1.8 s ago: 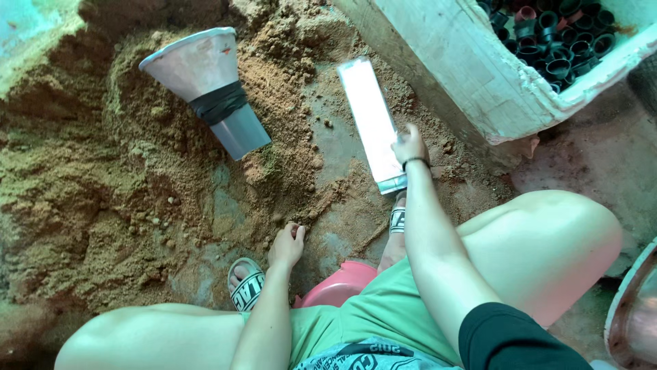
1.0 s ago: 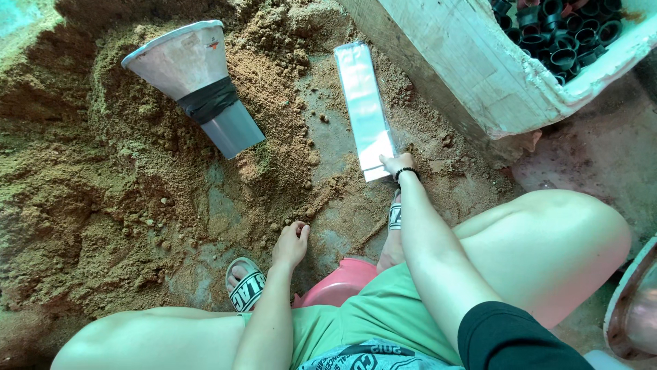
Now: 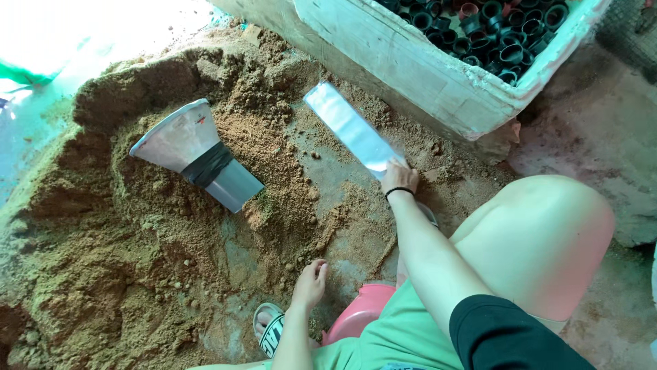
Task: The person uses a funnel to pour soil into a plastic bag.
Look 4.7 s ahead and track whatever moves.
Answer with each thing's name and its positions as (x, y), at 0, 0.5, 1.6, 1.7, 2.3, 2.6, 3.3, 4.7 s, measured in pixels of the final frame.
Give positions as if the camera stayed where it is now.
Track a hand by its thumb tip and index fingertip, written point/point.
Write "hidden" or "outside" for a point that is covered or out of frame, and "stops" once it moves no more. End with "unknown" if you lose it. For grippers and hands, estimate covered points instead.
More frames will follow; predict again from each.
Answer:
left hand: (327, 267)/(328, 265) (333, 266)/(334, 265) (332, 273)/(331, 279) (329, 271)/(329, 280) (294, 276)/(274, 285) (283, 256)/(271, 268) (268, 252)/(257, 247) (233, 183)/(195, 192)
right hand: (383, 180)/(384, 170) (388, 166)/(388, 169) (383, 171)/(383, 165) (362, 177)/(368, 166) (342, 228)/(353, 210) (324, 234)/(335, 213) (301, 182)/(304, 180) (288, 191)/(288, 182)

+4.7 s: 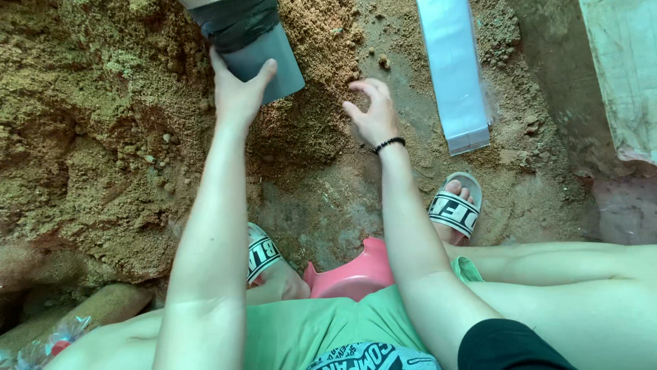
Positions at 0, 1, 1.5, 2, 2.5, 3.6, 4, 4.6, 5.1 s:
clear plastic bag: hidden hidden hidden hidden hidden (360, 94) (350, 241) (321, 231) (308, 232)
funnel with black-taped gray spout: (234, 14) outside stops
left hand: (276, 61)/(208, 46) (281, 64)/(219, 64) (340, 182)/(333, 166) (295, 201)/(290, 172) (317, 207)/(310, 183) (292, 199)/(286, 169) (303, 226)/(293, 196) (309, 215)/(306, 211) (291, 228)/(293, 230)
right hand: (343, 102)/(346, 87) (390, 98)/(395, 88) (443, 137)/(472, 121) (464, 144)/(467, 143) (476, 152)/(470, 157) (403, 141)/(395, 143) (321, 222)/(323, 222) (305, 244)/(311, 224) (302, 226)/(307, 227)

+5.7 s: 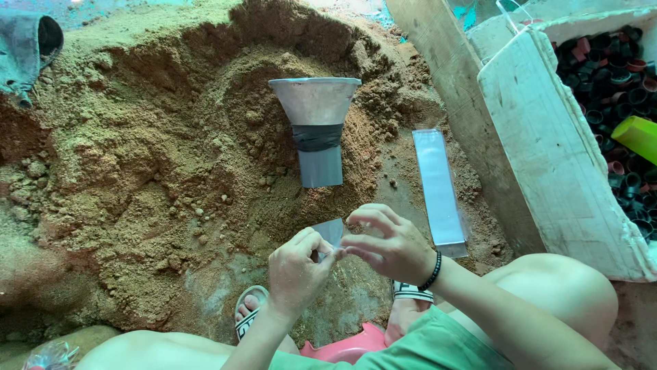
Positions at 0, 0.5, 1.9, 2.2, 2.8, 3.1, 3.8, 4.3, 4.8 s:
clear plastic bag: (328, 236) (328, 237) (335, 222) (346, 227) (343, 227) (366, 227) (340, 226) (336, 212) (350, 220)
left hand: (346, 254)/(323, 264) (305, 224)/(296, 242) (317, 235)/(316, 211) (329, 257)/(332, 212) (359, 285)/(369, 240) (363, 292)/(381, 250) (320, 246)/(323, 216) (313, 231)/(312, 206) (328, 230)/(295, 199)
right hand: (346, 258)/(342, 246) (371, 230)/(362, 228) (360, 240)/(362, 235) (360, 228)/(367, 225) (362, 267)/(343, 238) (365, 263)/(342, 238) (349, 269)/(355, 250) (365, 244)/(380, 178) (370, 197)/(363, 200)

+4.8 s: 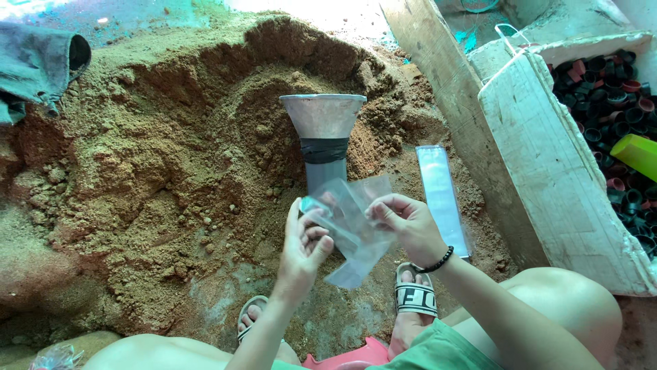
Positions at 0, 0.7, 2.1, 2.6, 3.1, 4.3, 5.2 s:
clear plastic bag: (354, 228) (366, 225) (308, 217) (331, 190) (340, 185) (315, 218) (346, 195)
left hand: (333, 236)/(301, 208) (354, 250)/(371, 243) (345, 227)/(339, 227) (312, 215)/(313, 224) (298, 204)/(311, 202) (336, 227)/(343, 236) (354, 235)/(354, 230)
right hand: (374, 207)/(367, 210) (384, 205)/(379, 209) (345, 232)/(338, 227) (370, 198)/(364, 211) (385, 185)/(379, 197) (335, 238)/(331, 243) (341, 230)/(345, 235)

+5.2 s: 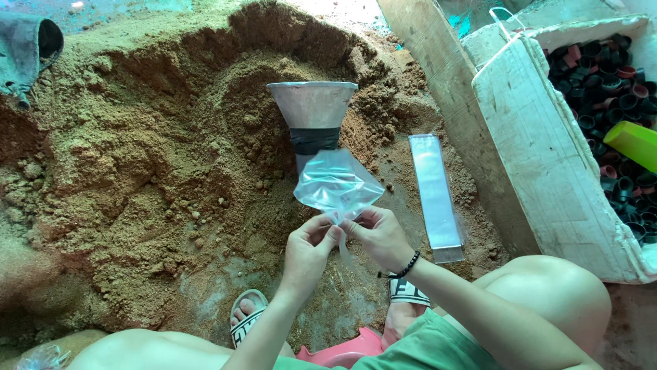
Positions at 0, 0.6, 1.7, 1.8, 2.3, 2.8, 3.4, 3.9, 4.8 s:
clear plastic bag: (338, 187) (324, 182) (338, 194) (351, 211) (348, 217) (351, 222) (327, 202) (301, 178) (333, 230)
left hand: (346, 229)/(346, 223) (292, 204)/(294, 211) (334, 263)/(333, 250) (323, 281)/(329, 266) (322, 223)/(332, 209) (318, 217)/(320, 211) (281, 196)/(285, 201) (226, 192)/(233, 201) (324, 228)/(313, 229)
right hand: (333, 223)/(337, 228) (370, 190)/(368, 195) (394, 189)/(352, 189) (373, 193)/(361, 187) (371, 201)/(366, 198) (381, 191)/(379, 192) (358, 214)/(360, 187) (354, 233)/(349, 212) (362, 207)/(359, 206)

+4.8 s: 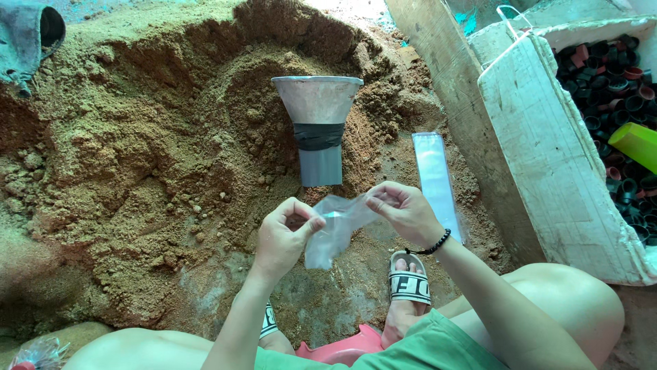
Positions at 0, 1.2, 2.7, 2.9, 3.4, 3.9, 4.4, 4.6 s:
clear plastic bag: (337, 226) (349, 223) (324, 213) (334, 219) (315, 217) (306, 218) (302, 219) (301, 220)
funnel with black-taped gray spout: (318, 127) (318, 127) (318, 127) (318, 127) (313, 125) (313, 126) (308, 112) (323, 98)
left hand: (328, 225)/(316, 225) (330, 217)/(342, 212) (300, 208)/(302, 217) (305, 206)/(304, 215) (289, 204)/(292, 211) (281, 209)/(286, 213) (278, 208)/(281, 214) (274, 206)/(277, 213)
right hand: (365, 204)/(362, 203) (355, 213)/(338, 212) (376, 173)/(355, 183) (337, 178)/(348, 170) (300, 167)/(340, 135) (304, 169)/(337, 138) (292, 158)/(325, 118) (294, 148)/(332, 110)

